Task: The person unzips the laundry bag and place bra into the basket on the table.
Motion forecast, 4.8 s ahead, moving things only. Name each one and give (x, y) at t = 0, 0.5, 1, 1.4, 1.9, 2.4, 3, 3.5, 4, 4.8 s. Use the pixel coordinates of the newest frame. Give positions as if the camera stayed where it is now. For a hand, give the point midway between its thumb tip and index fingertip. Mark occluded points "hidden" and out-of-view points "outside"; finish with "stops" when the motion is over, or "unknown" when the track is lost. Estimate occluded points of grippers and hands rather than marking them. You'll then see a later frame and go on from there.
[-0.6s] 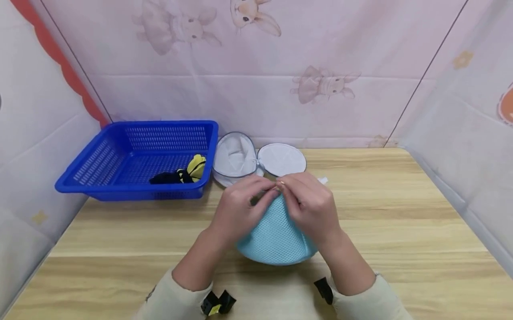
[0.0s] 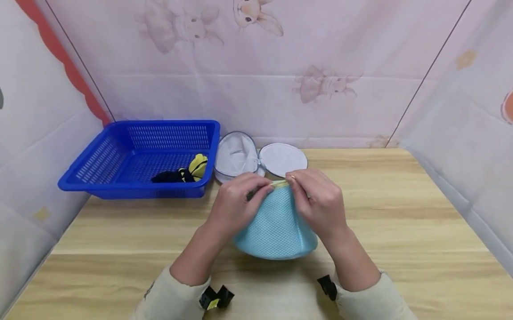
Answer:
light blue mesh laundry bag: (276, 222) (289, 220) (280, 216) (277, 213) (284, 195) (281, 189) (289, 200) (293, 205) (290, 208) (286, 203)
rolled black bra: hidden hidden hidden hidden hidden hidden hidden (265, 182) (265, 182) (271, 191)
left hand: (269, 187) (272, 194) (257, 183) (250, 172) (255, 176) (283, 193) (293, 204) (291, 200) (283, 197) (275, 194)
right hand: (285, 177) (295, 170) (283, 179) (279, 180) (299, 164) (316, 161) (290, 188) (309, 175) (309, 198) (302, 204)

